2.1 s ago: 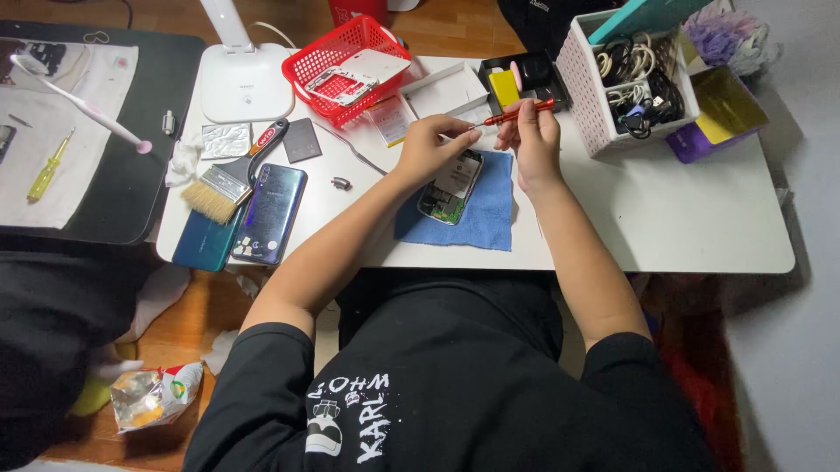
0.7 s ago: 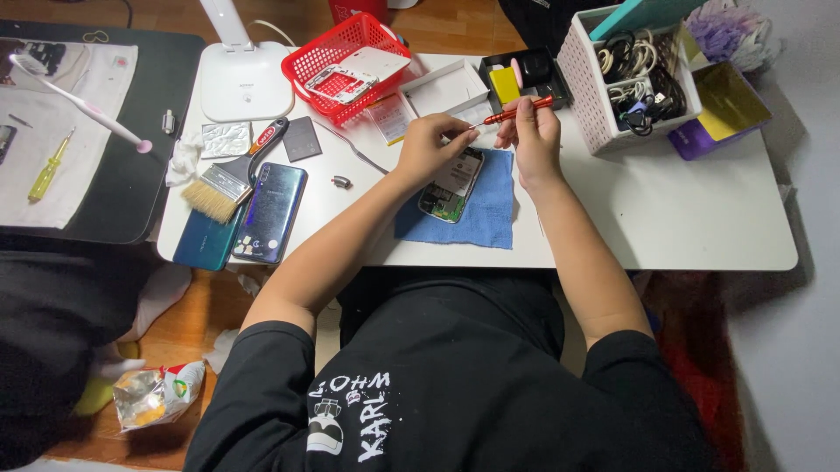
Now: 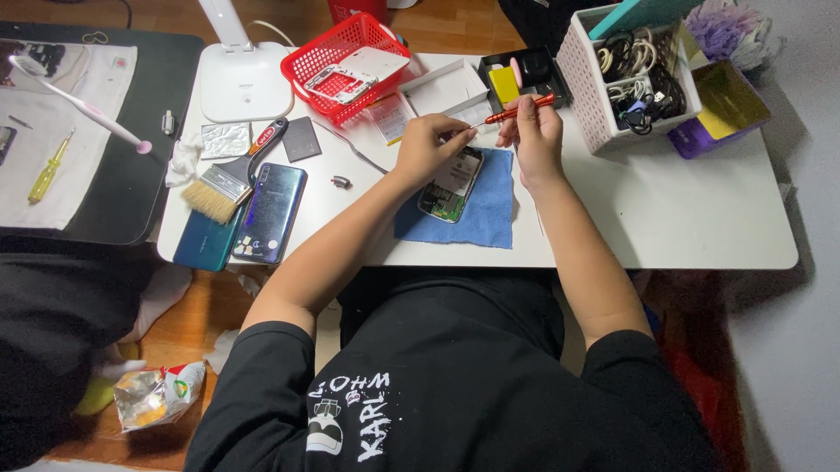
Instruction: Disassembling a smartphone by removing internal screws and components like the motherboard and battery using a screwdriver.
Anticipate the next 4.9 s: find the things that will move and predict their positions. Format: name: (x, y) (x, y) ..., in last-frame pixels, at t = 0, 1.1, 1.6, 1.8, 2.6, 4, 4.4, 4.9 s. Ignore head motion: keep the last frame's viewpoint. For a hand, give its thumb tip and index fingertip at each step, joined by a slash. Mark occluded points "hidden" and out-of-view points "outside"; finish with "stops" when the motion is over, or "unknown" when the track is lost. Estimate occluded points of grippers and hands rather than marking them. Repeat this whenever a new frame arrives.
red precision screwdriver: (514, 110) (509, 114) (503, 119) (500, 121) (469, 118) (456, 120) stops
left hand: (470, 133)/(470, 127) (467, 138)/(468, 131) (461, 163)/(449, 121) (459, 203)/(452, 177) (460, 228)/(455, 196) stops
right hand: (528, 96)/(510, 108) (515, 100)/(501, 112) (510, 104)/(493, 120) (504, 107)/(494, 124) (463, 108)/(462, 124) (424, 123)/(456, 53) (448, 107)/(445, 71) (443, 114)/(445, 83)

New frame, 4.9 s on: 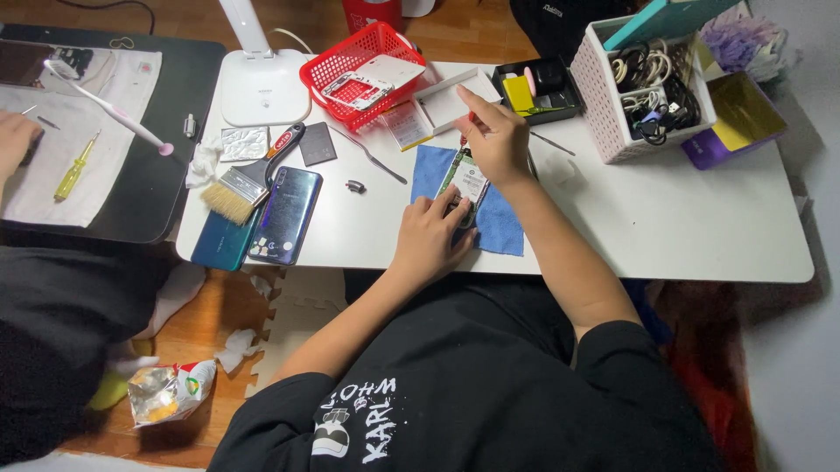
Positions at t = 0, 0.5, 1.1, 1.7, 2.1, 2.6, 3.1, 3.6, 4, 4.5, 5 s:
red precision screwdriver: (467, 130) (472, 128) (474, 120) (469, 123) (474, 118) (471, 121) (506, 104) (513, 104) (510, 102) (510, 102) (494, 120)
right hand: (458, 119)/(461, 90) (450, 125)/(465, 91) (457, 120)/(463, 90) (465, 129)/(456, 88) (464, 128)/(465, 79) (464, 132)/(457, 92) (484, 105)/(502, 73) (495, 99)/(506, 83) (492, 104)/(503, 94) (493, 105)/(505, 97) (491, 96)/(499, 89)

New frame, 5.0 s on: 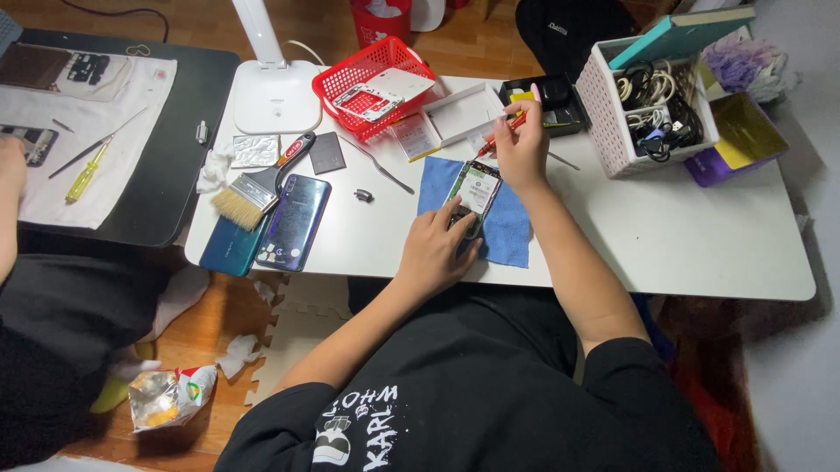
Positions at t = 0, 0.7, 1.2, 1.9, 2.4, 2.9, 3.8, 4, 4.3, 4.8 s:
red precision screwdriver: (503, 134) (487, 144) (486, 146) (486, 145) (486, 146) (485, 146) (485, 148) (482, 148) (468, 159) (467, 161)
left hand: (476, 240)/(473, 216) (473, 242)/(473, 221) (474, 242)/(473, 221) (474, 241)/(472, 221) (473, 243)/(473, 221) (475, 242)/(473, 221) (475, 242)/(473, 222) (471, 230)/(469, 209) (459, 216)/(447, 202) (459, 213)/(453, 209)
right hand: (500, 111)/(508, 104) (486, 128)/(490, 119) (485, 131)/(488, 121) (483, 131)/(488, 122) (483, 131)/(487, 123) (484, 131)/(487, 123) (484, 132)/(486, 123) (483, 131)/(486, 122) (464, 141)/(467, 131) (461, 144)/(463, 133)

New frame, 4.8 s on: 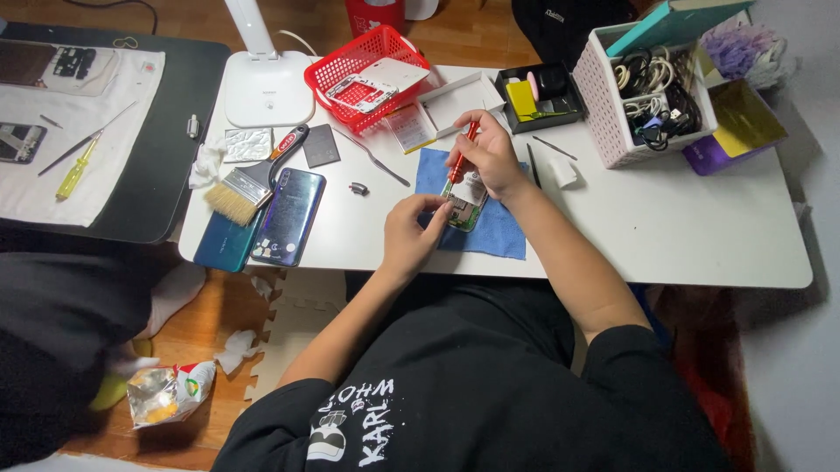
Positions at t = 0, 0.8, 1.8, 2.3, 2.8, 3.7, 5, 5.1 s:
red precision screwdriver: (462, 152) (461, 153) (456, 177) (464, 166) (476, 156) (466, 162) stops
right hand: (456, 135)/(457, 123) (454, 137)/(455, 126) (441, 164)/(435, 153) (451, 152)/(447, 142) (472, 134)/(469, 122) (458, 146)/(454, 136) stops

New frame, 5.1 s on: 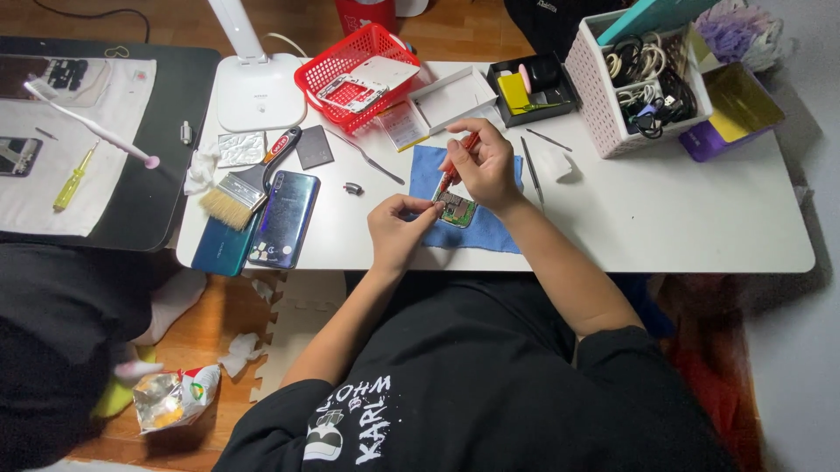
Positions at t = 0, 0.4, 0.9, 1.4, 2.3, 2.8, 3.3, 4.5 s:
right hand: (450, 143)/(446, 133) (462, 134)/(458, 124) (465, 131)/(462, 121) (467, 131)/(463, 120) (454, 142)/(452, 131) (453, 145)/(449, 133) (448, 150)/(443, 143) (453, 155)/(448, 153)

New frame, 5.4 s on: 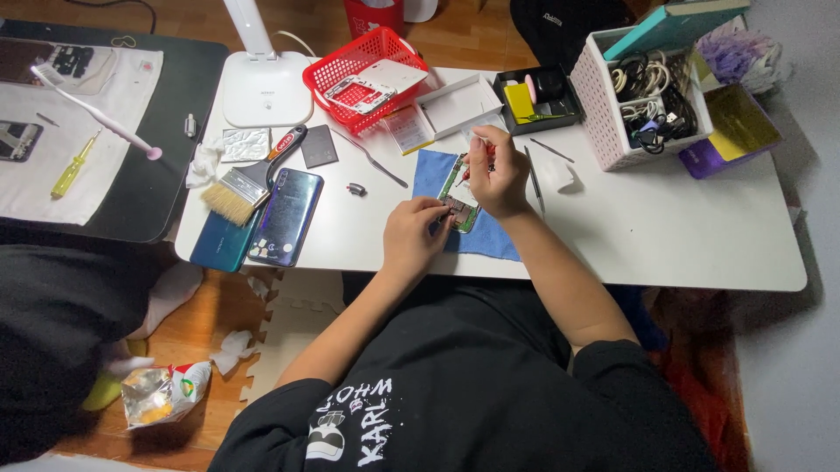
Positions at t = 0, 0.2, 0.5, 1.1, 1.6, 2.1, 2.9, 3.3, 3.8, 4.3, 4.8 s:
red precision screwdriver: (476, 164) (475, 155) (476, 148) (484, 139) stops
left hand: (451, 217)/(449, 211) (450, 219)/(451, 211) (460, 233)/(452, 213) (465, 231)/(449, 212) (456, 224)/(448, 203) stops
right hand: (478, 140)/(474, 130) (477, 133)/(474, 122) (475, 128)/(478, 115) (474, 135)/(506, 90) (481, 131)/(510, 98) (481, 131)/(505, 103) stops

